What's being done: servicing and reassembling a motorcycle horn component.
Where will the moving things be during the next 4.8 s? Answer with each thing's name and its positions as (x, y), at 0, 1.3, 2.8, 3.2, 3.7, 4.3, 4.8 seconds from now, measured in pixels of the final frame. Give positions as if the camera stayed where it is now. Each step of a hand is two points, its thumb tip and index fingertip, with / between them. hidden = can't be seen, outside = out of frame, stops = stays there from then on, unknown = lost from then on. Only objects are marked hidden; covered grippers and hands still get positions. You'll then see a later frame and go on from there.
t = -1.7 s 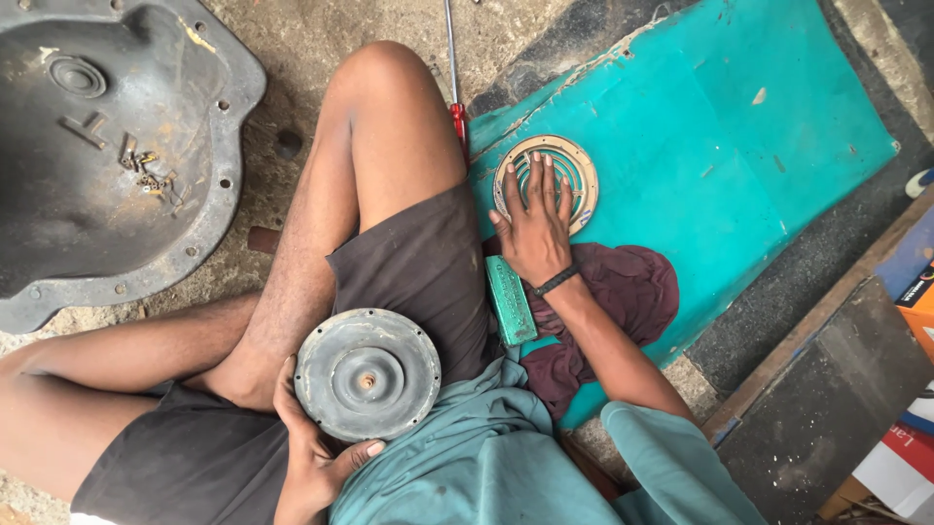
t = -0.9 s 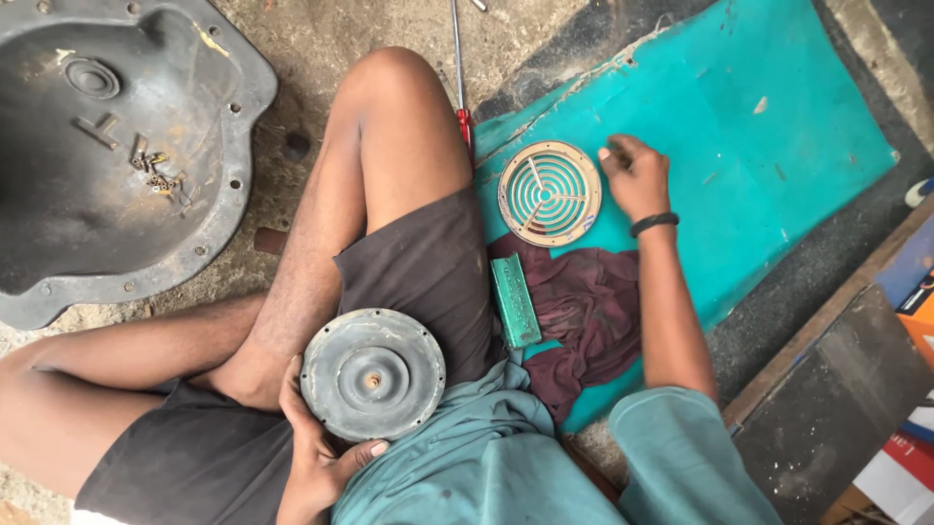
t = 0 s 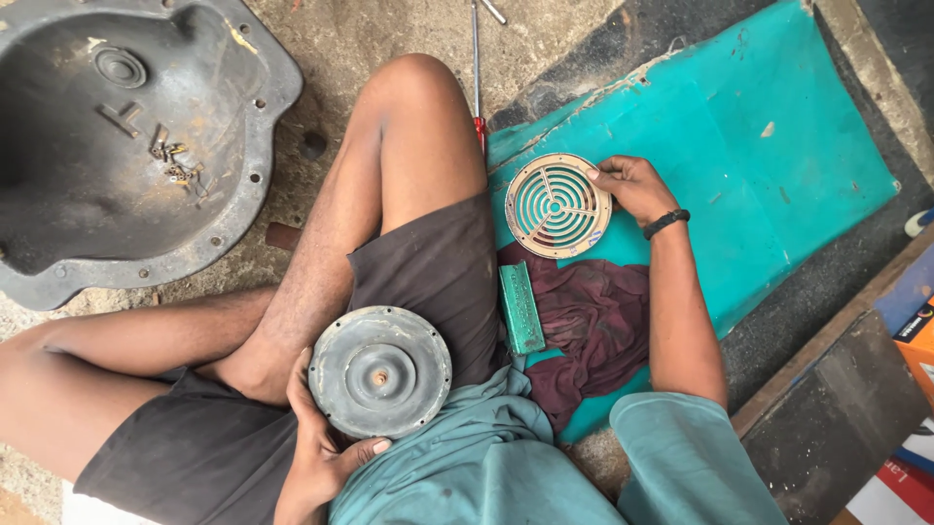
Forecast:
round dark grey horn body with diaphragm: (379, 373) (381, 378) (374, 392) (359, 403) (380, 383) stops
round chrome horn grille: (558, 206) (405, 338) (319, 415) (334, 392) (566, 221) (549, 242) (549, 242)
tan paper gasket ring: (558, 206) (390, 346) hidden (287, 429) (362, 373) (324, 394) (331, 424)
left hand: (389, 441)/(306, 352) (393, 448)/(309, 360) (389, 461)/(310, 359) (388, 457)/(308, 359) (386, 457)/(317, 356) (388, 456)/(319, 355) (394, 458)/(314, 363)
right hand: (591, 171)/(588, 175) (486, 346)/(485, 325) (377, 470)/(301, 363) (387, 452)/(321, 338) (543, 251)/(605, 180) (356, 319)/(329, 284) (332, 339)/(335, 332)

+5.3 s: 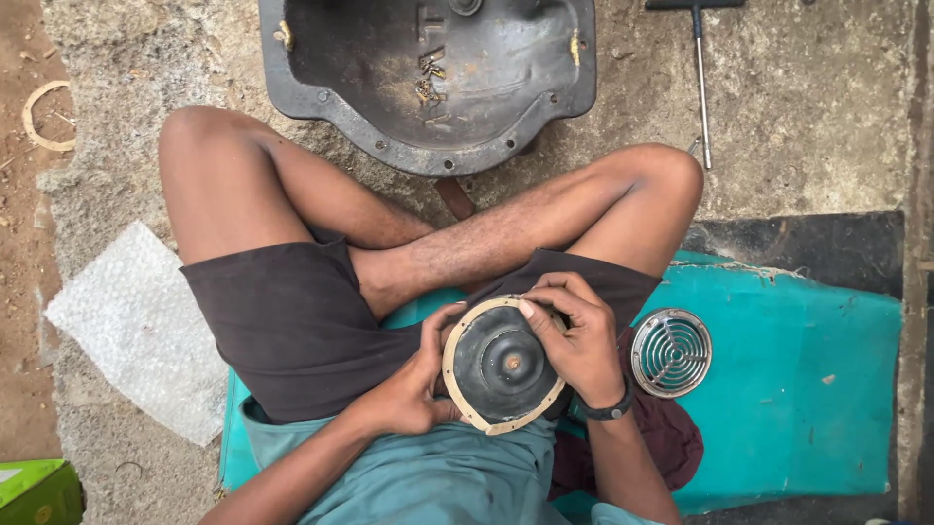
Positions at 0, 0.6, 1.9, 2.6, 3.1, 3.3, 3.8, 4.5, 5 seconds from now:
left hand: (474, 421)/(465, 304) (478, 420)/(468, 306) (478, 418)/(464, 301) (472, 417)/(468, 299) (452, 340)/(486, 319) stops

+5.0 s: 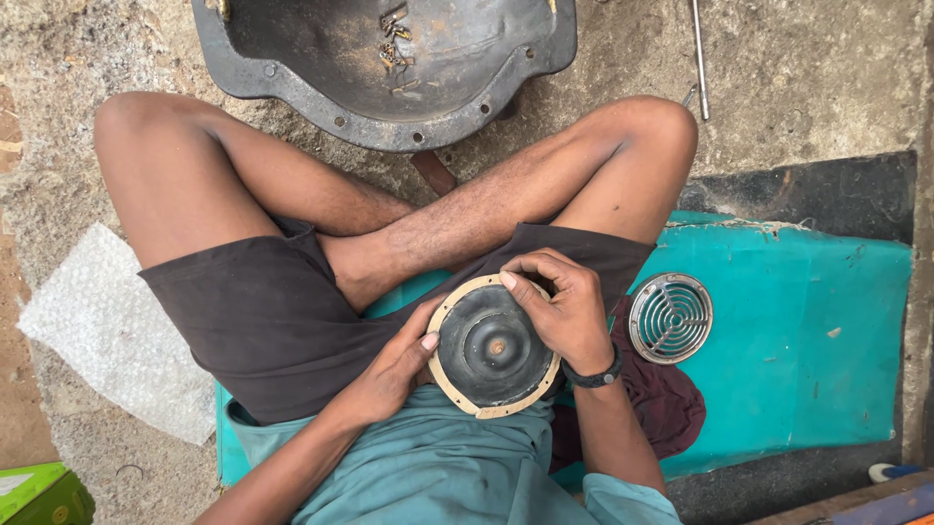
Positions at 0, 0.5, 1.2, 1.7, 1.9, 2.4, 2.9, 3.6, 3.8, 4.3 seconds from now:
left hand: (433, 333)/(461, 299) (435, 332)/(461, 298) (431, 329)/(460, 296) (437, 317)/(466, 298) (435, 314)/(467, 297) (434, 313)/(467, 294) (434, 314)/(465, 296) (429, 329)/(463, 292) (431, 338)/(463, 292) (431, 348)/(467, 293)
right hand: (505, 277)/(505, 271) (506, 277)/(506, 271) (505, 274)/(505, 268) (500, 275)/(504, 268) (499, 275)/(503, 269) (499, 276)/(501, 268) (593, 245)/(603, 220) (568, 326)/(585, 277) (506, 373)/(550, 297) (479, 362)/(525, 281)

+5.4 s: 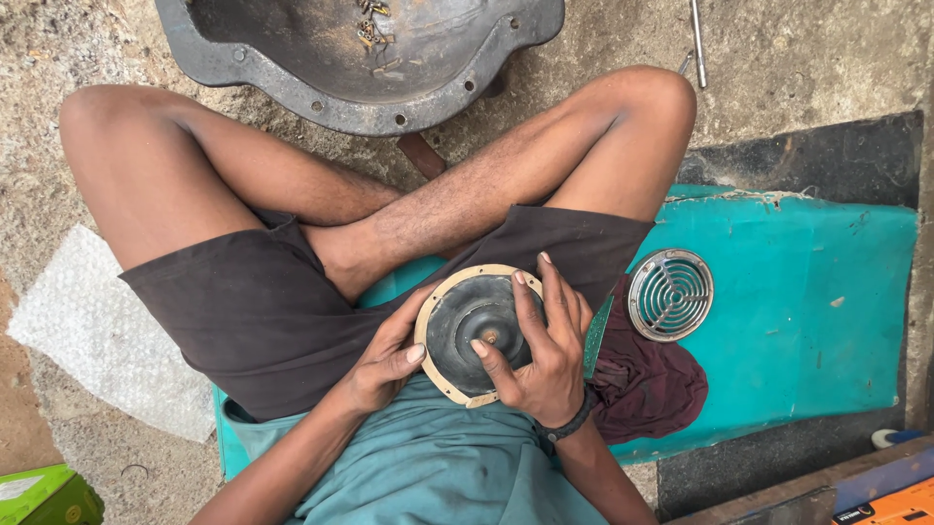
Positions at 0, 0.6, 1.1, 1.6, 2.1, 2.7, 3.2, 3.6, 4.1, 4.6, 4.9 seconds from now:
round chrome horn grille: (670, 295) (670, 295) (670, 295) (670, 295) (670, 295) (670, 295) (670, 295) (670, 295) (682, 281) (689, 286) (689, 286)
left hand: (421, 352)/(457, 285) (420, 351)/(458, 287) (423, 321)/(455, 286) (419, 341)/(457, 288) (417, 345)/(460, 289) (411, 343)/(461, 289) (412, 338)/(462, 287) (418, 318)/(461, 285) (421, 307)/(460, 283) (428, 306)/(461, 280) (431, 306)/(462, 280)
right hand: (474, 346)/(518, 275) (496, 350)/(539, 278) (491, 338)/(535, 270) (444, 354)/(501, 263) (446, 356)/(495, 269) (449, 357)/(491, 274) (479, 358)/(537, 267) (659, 309)/(741, 301) (627, 294)/(710, 247) (556, 357)/(554, 334) (556, 350)/(549, 336)

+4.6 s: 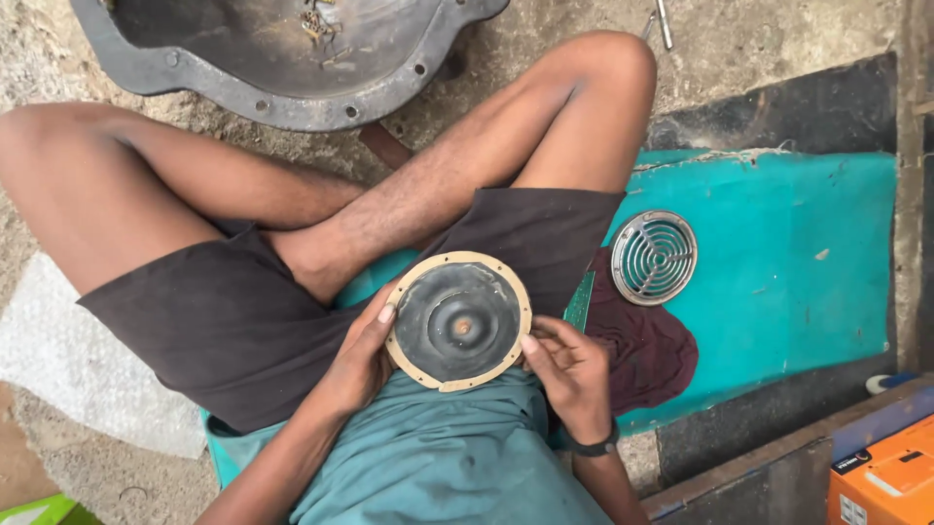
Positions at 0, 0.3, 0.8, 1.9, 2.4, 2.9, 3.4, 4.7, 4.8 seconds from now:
round dark grey horn body with diaphragm: (460, 322) (462, 323) (460, 322) (462, 322) (461, 321) (463, 318) (464, 316) (435, 336) (435, 336)
round chrome horn grille: (654, 257) (654, 257) (654, 257) (654, 257) (652, 255) (651, 252) (677, 259) (419, 337) (419, 337)
left hand: (389, 305)/(424, 275) (392, 305)/(425, 275) (389, 307)/(422, 273) (393, 316)/(424, 277) (394, 311)/(422, 275) (393, 318)/(425, 272) (370, 327)/(428, 274) (377, 388)/(416, 278) (376, 387)/(415, 278)
right hand: (527, 342)/(524, 319) (526, 335)/(520, 322) (527, 329)/(518, 324) (655, 288)/(661, 275) (620, 270)/(705, 248) (603, 259)/(688, 212) (616, 280)/(740, 219) (398, 391)/(454, 277) (400, 390)/(455, 276)

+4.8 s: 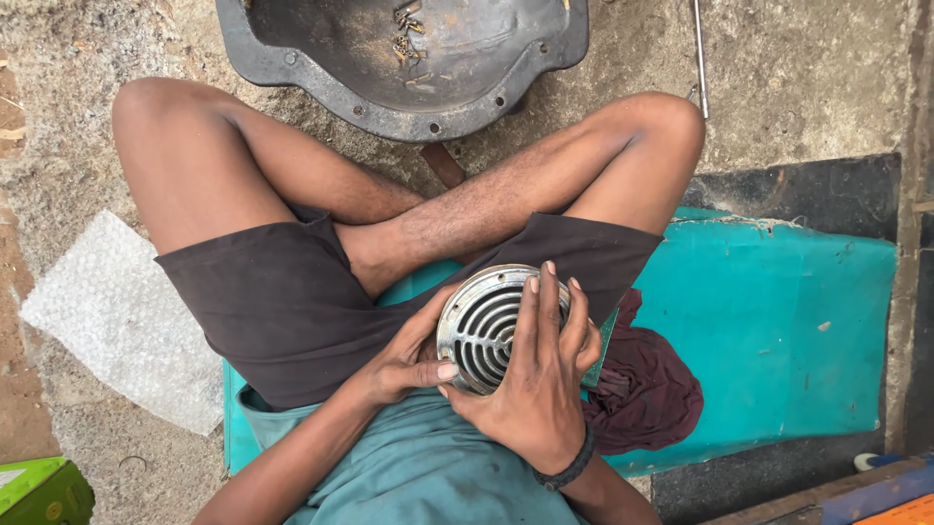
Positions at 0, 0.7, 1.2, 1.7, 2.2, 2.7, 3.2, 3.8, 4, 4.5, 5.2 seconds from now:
round dark grey horn body with diaphragm: (501, 335) (500, 333) (501, 333) (502, 333) (501, 332) (496, 330) (488, 319) stops
round chrome horn grille: (502, 328) (502, 328) (503, 327) (504, 327) (502, 325) (496, 323) (488, 314) (484, 324) (483, 322) stops
left hand: (449, 372)/(481, 282) (452, 380)/(481, 283) (456, 376)/(484, 284) (467, 375)/(485, 285) (476, 360)/(484, 290) (478, 362)/(483, 288) (470, 352)/(474, 285) (467, 353)/(472, 288) stops
right hand: (452, 385)/(532, 281) (451, 376)/(538, 276) (452, 376)/(539, 278) (452, 380)/(517, 277) (451, 374)/(514, 274) (448, 375)/(513, 276) (438, 356)/(507, 263) (437, 377)/(506, 271) (437, 374)/(508, 270) (439, 372)/(502, 270) (442, 377)/(488, 270)

